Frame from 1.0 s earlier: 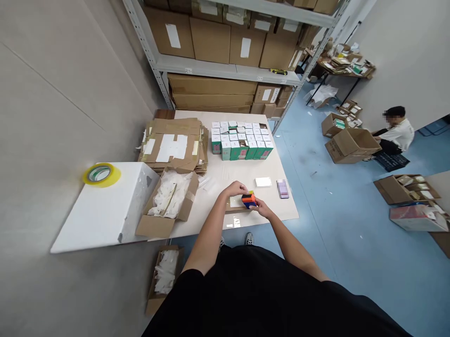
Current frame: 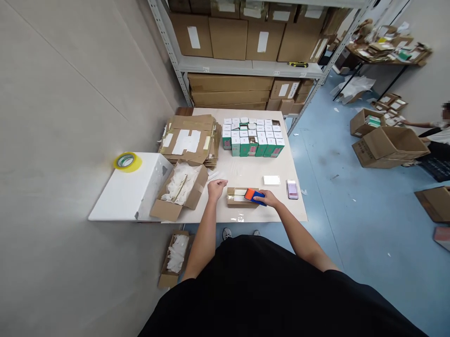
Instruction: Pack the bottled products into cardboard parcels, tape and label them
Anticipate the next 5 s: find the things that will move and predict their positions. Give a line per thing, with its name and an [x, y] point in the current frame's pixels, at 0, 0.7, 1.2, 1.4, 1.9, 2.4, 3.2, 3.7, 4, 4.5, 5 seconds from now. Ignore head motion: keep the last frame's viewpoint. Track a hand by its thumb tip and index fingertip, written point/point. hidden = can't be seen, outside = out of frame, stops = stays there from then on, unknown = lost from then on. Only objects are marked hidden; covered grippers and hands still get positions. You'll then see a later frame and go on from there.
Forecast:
orange and blue tape dispenser: [255, 196] [247, 195] [247, 194] [246, 194] [247, 194] [275, 194] [249, 194] [226, 189] [245, 189] [275, 195] [243, 190]
small cardboard parcel: [240, 198] [240, 198] [240, 198] [242, 198] [242, 199] [243, 196] [230, 196] [224, 195] [243, 194] [247, 191] [230, 189]
left hand: [225, 181]/[226, 183] [222, 192]/[223, 196] unknown
right hand: [253, 198]/[257, 198] [245, 197]/[251, 198] [245, 196]/[252, 196] [245, 195]/[251, 195] [245, 197]/[252, 194] [272, 195]/[279, 195] [249, 194]/[255, 196] [226, 188]/[234, 186] [242, 189]/[252, 186] [271, 194]/[281, 197] [244, 189]/[252, 193]

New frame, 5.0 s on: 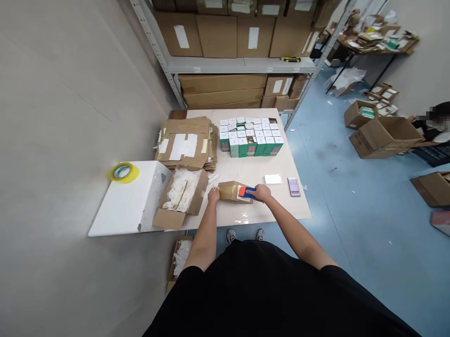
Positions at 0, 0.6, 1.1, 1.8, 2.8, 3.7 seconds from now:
orange and blue tape dispenser: [247, 192] [242, 194] [265, 193] [263, 189] [260, 185] [281, 197]
small cardboard parcel: [233, 192] [240, 197] [252, 195] [243, 192] [240, 192] [239, 191]
left hand: [220, 183]/[220, 186] [230, 191]/[230, 193] [242, 191]/[241, 191] [228, 191]/[225, 191] [230, 187]/[232, 189] [229, 187]/[231, 189]
right hand: [247, 191]/[256, 194] [240, 193]/[246, 190] [264, 192]/[272, 191] [264, 187]/[271, 189] [257, 186]/[265, 182] [280, 202]/[281, 201]

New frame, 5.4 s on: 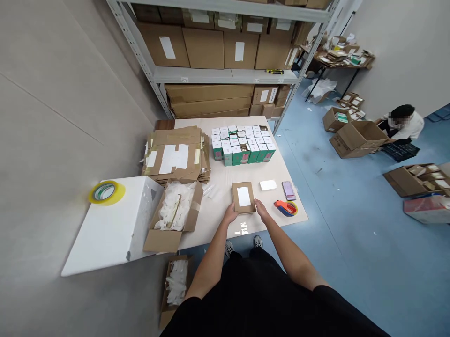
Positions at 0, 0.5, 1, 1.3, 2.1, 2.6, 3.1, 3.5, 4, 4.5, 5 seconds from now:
white shipping label: hidden hidden [267, 183] [267, 184] [265, 182] [256, 182] [244, 176] [244, 175] [225, 178] [229, 182] [253, 185]
right hand: [255, 200]/[254, 199] [275, 181]/[275, 173] [273, 190]/[271, 187] [271, 191]/[269, 189] [279, 183]/[274, 177] [267, 180]/[265, 181] [277, 179]/[273, 171] [255, 188]/[252, 185] [239, 191]/[238, 191] [242, 193]/[241, 194] [255, 190]/[253, 191]

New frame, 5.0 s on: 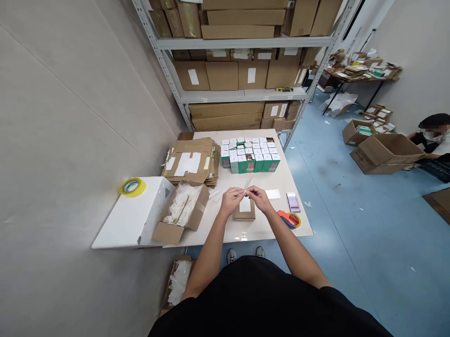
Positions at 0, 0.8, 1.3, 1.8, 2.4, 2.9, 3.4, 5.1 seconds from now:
white shipping label: [245, 188] [249, 187] [249, 188] [251, 182] [254, 192] [261, 192] [257, 193] outside
left hand: [245, 193]/[247, 192] [249, 190]/[251, 190] [249, 191]/[251, 189] [246, 186]/[249, 187] [253, 190]/[253, 191] [263, 194]/[261, 193] [252, 194]/[252, 195] outside
right hand: [246, 192]/[245, 193] [250, 189]/[250, 192] [250, 188]/[250, 192] [253, 190]/[252, 192] [259, 194]/[259, 196] [266, 193]/[266, 195] [266, 191]/[266, 194] [134, 307]/[138, 306]

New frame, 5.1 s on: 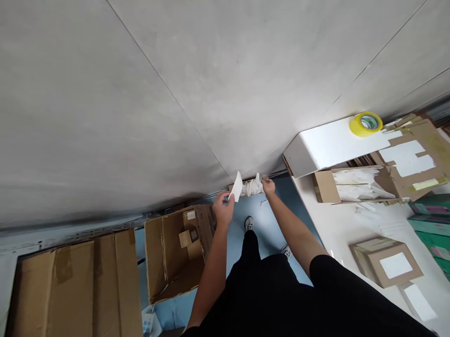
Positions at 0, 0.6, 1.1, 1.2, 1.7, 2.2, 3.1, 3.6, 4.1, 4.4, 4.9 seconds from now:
small cardboard parcel: [386, 261] [386, 261] [386, 261] [386, 261] [386, 261] [386, 261] [386, 261] [386, 261] [372, 243] [366, 230] [362, 230]
white shipping label: [236, 186] [289, 179] [420, 239] [449, 255] outside [396, 266] [383, 261] [379, 259] [381, 253] [383, 224] hidden
left hand: [231, 195]/[232, 195] [281, 190]/[282, 190] [403, 262]/[405, 253] [424, 274]/[422, 261] [442, 289]/[421, 270] [385, 261]/[387, 261] [372, 255]/[374, 257] [375, 262]/[380, 256] [374, 255]/[380, 251] [379, 238]/[376, 228] [375, 243]/[379, 224]
right hand: [262, 179]/[263, 181] [293, 191]/[286, 195] [423, 254]/[405, 250] outside/[430, 266] outside/[446, 299] [394, 278]/[398, 278] [378, 271]/[384, 275] [374, 267]/[379, 273] unknown

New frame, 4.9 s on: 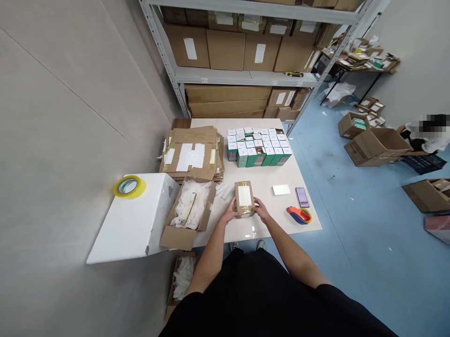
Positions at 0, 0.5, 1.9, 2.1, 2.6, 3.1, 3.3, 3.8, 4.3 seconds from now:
small cardboard parcel: [244, 198] [249, 186] outside outside outside outside outside outside hidden
left hand: [244, 214]/[236, 195] [254, 207]/[244, 188] unknown
right hand: [253, 209]/[251, 198] [267, 200]/[263, 187] outside outside outside outside outside [250, 233]/[241, 216] [285, 190]/[284, 179]

